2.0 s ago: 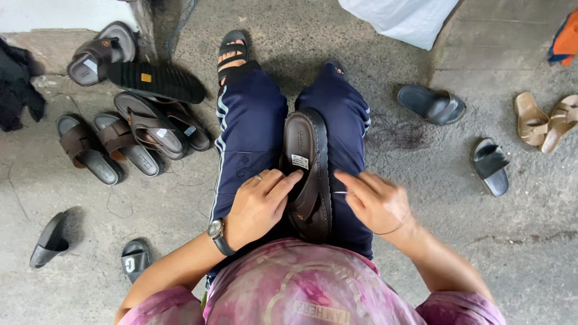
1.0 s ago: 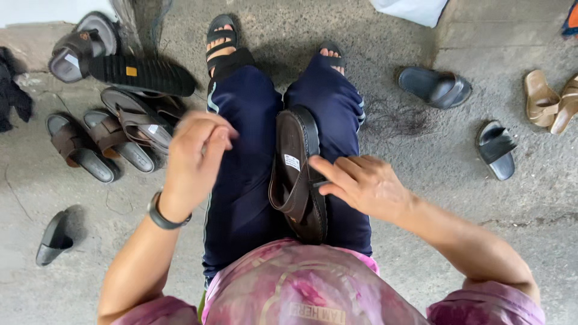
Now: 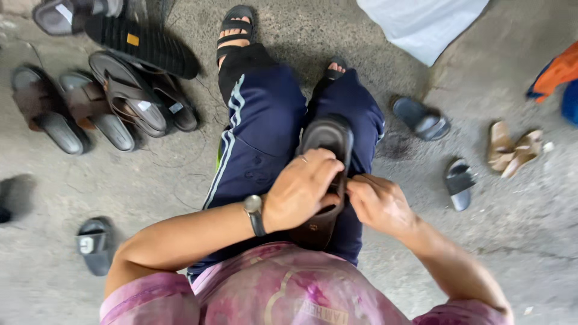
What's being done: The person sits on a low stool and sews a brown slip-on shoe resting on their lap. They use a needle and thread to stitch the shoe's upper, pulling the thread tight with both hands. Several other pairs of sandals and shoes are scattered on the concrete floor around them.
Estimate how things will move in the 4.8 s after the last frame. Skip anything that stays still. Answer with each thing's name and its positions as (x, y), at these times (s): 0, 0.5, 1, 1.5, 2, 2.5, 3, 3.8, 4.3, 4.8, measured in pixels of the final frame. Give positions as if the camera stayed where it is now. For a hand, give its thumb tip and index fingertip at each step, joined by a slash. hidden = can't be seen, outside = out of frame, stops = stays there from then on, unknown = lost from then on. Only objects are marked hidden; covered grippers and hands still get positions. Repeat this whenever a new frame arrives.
brown leather thong sandal: (322, 182) (320, 186) (324, 182) (323, 187) (309, 189) (325, 189) (318, 185) (323, 187) (322, 186) (317, 186)
sewing awl needle with wooden handle: (353, 195) (354, 194) (364, 198) (375, 203) (367, 206) (357, 210) (346, 192) (336, 191) hidden hidden
thin dark thread: (289, 159) hidden hidden hidden hidden hidden (278, 187) (329, 193) (359, 196) (286, 170)
left hand: (337, 201)/(339, 168) (327, 195)/(335, 195) (339, 201)/(347, 178) (346, 204)/(354, 176) (257, 158)/(268, 153) (322, 196)/(308, 205) (269, 138)/(272, 126) (313, 193)/(319, 191) (299, 192)/(325, 183) (179, 129)/(193, 108)
right hand: (352, 190)/(345, 184) (348, 198)/(352, 188) (383, 202)/(357, 187) (358, 198)/(357, 199) (433, 188)/(432, 185) (351, 192)/(342, 181) (354, 194)/(338, 180) (340, 197)/(337, 186) (369, 232)/(339, 221) (564, 221)/(566, 205)

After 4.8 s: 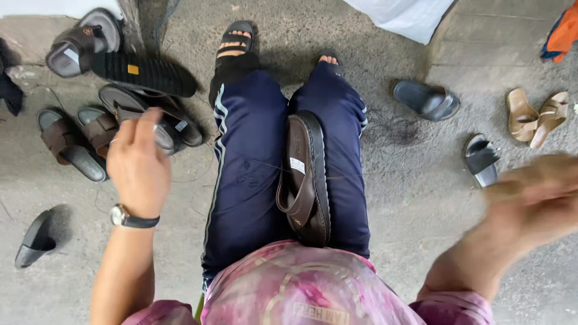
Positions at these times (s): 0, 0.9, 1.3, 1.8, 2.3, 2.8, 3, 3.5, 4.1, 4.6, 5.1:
sewing awl needle with wooden handle: hidden (329, 172) (335, 174) (342, 175) (355, 181) (367, 186) (377, 194) hidden hidden (338, 176) (335, 170)
thin dark thread: (266, 165) hidden hidden hidden hidden (353, 165) (357, 165) (348, 171) (336, 179) (255, 158) hidden
left hand: (166, 141)/(176, 120) (291, 181)/(296, 150) (313, 186)/(313, 154) (315, 199)/(308, 200) (320, 183)/(328, 165) (333, 192)/(337, 157) (334, 191)/(338, 155) (336, 193)/(310, 140) (304, 185)/(295, 185) (213, 154)/(213, 130) (315, 181)/(317, 150)
right hand: (565, 181)/(565, 163) (342, 173)/(320, 165) (355, 180)/(325, 166) (343, 181)/(339, 167) (364, 179)/(345, 170) (352, 182)/(350, 183) (357, 193)/(356, 190) (361, 184)/(360, 196) (381, 181)/(373, 169) (352, 175)/(334, 170) (355, 169)/(332, 166)

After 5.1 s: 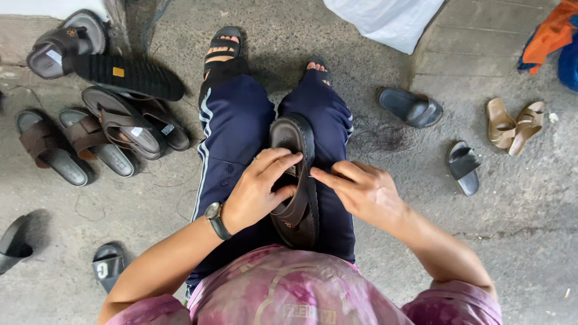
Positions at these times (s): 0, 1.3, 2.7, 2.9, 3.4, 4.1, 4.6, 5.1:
brown leather thong sandal: (294, 181) (286, 183) (291, 187) (266, 192) (289, 184) (292, 180) (285, 181) (293, 183)
sewing awl needle with wooden handle: (316, 177) hidden (363, 202) (355, 198) (334, 189) (321, 196) (308, 178) hidden
left hand: (298, 188)/(299, 157) (287, 194)/(297, 196) (310, 195)/(311, 160) (242, 174)/(247, 167) (282, 187)/(273, 169) (266, 163)/(279, 185) (246, 150)/(249, 127) (289, 194)/(277, 167)
right hand: (336, 176)/(313, 173) (320, 189)/(318, 177) (374, 201)/(373, 206) (418, 175)/(420, 165) (322, 200)/(319, 169) (318, 176)/(301, 163) (320, 181)/(301, 172) (314, 185)/(305, 174)

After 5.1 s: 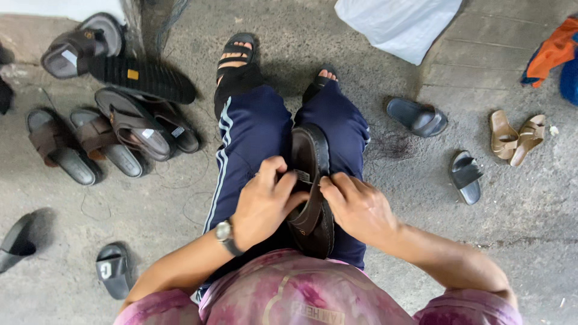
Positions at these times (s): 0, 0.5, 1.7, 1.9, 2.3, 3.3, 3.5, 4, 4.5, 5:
brown leather thong sandal: (312, 190) (313, 191) (311, 182) (303, 179) (306, 183) (306, 188) (306, 187) (313, 187) (310, 189) (299, 184)
sewing awl needle with wooden handle: hidden hidden (332, 197) (328, 187) (340, 176) (342, 186) (327, 180) (350, 193) (375, 206) (508, 150)
thin dark thread: hidden hidden hidden hidden hidden hidden hidden (344, 204) (356, 185) (246, 167)
left hand: (307, 202)/(298, 175) (304, 193)/(306, 178) (310, 192)/(313, 207) (264, 130)/(266, 145) (306, 196)/(311, 161) (308, 187)/(312, 184) (310, 191)/(313, 169) (339, 202)/(341, 159) (335, 202)/(340, 157) (148, 126)/(138, 113)
right hand: (332, 193)/(324, 182) (376, 196)/(345, 178) (334, 178)/(317, 169) (332, 175)/(315, 158) (348, 177)/(323, 171) (336, 190)/(335, 176) (335, 187)/(325, 174) (363, 222)/(345, 224) (376, 209)/(371, 207) (494, 147)/(498, 144)

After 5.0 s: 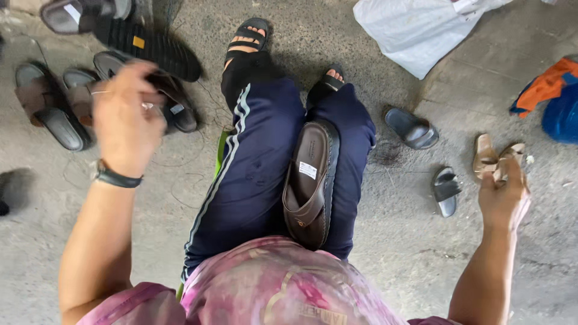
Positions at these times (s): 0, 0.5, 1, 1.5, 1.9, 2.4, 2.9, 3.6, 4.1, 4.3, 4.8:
brown leather thong sandal: (312, 183) (316, 189) (317, 172) (325, 148) (330, 141) (325, 161) (326, 182) (322, 185) (325, 186) (329, 187) (337, 189)
sewing awl needle with wooden handle: (499, 176) (344, 194) (366, 169) (375, 168) (382, 167) (390, 166) (342, 181) (336, 177) (338, 180) (341, 181) (347, 183)
thin dark thread: (257, 158) hidden hidden hidden hidden hidden hidden hidden (324, 174) (356, 177) hidden
left hand: (170, 104)/(165, 90) (339, 169)/(351, 179) outside outside outside (298, 113)/(317, 97) (311, 194)/(328, 155) (321, 189)/(307, 184) (317, 190)/(317, 170) (319, 181)/(342, 169) (290, 170)/(326, 161)
right hand: (487, 172)/(490, 170) (349, 174)/(342, 173) (344, 174)/(338, 150) (348, 161)/(348, 150) (348, 160)/(349, 147) (373, 170)/(376, 150) (356, 187)/(339, 175) (341, 185)/(337, 178) (342, 186)/(338, 174) (401, 207)/(369, 181) (363, 190)/(362, 184)

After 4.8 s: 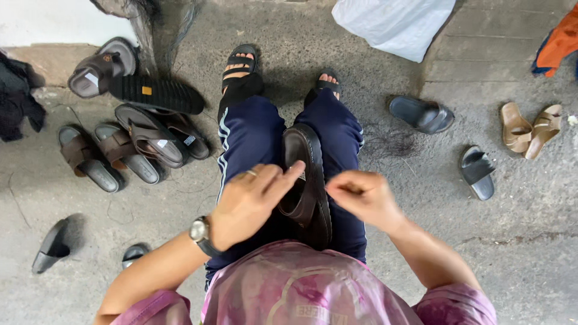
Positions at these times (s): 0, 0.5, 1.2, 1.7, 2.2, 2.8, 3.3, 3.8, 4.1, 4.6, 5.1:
brown leather thong sandal: (306, 186) (302, 181) (300, 175) (302, 177) (294, 178) (303, 180) (302, 187) (305, 182) (301, 178) stops
sewing awl needle with wooden handle: (329, 178) (334, 179) (326, 169) hidden hidden hidden (361, 194) (464, 139) (416, 153) (325, 180) (322, 165)
thin dark thread: hidden hidden hidden hidden hidden hidden hidden (373, 156) (342, 156) (296, 157) (256, 158)
left hand: (265, 175)/(296, 161) (291, 173)/(283, 174) (293, 179)/(298, 149) (314, 184)/(311, 153) (303, 186)/(303, 190) (324, 187)/(325, 163) (325, 194)/(329, 165) (170, 121)/(179, 100) (275, 171)/(283, 144) (260, 98)/(268, 117) (167, 131)/(154, 126)
right hand: (347, 183)/(343, 177) (328, 184)/(327, 150) (338, 174)/(317, 167) (345, 176)/(323, 166) (332, 181)/(328, 168) (388, 172)/(357, 156) (347, 194)/(342, 191) (445, 141)/(452, 132) (366, 162)/(353, 139) (319, 159)/(303, 149) (335, 167)/(316, 160)

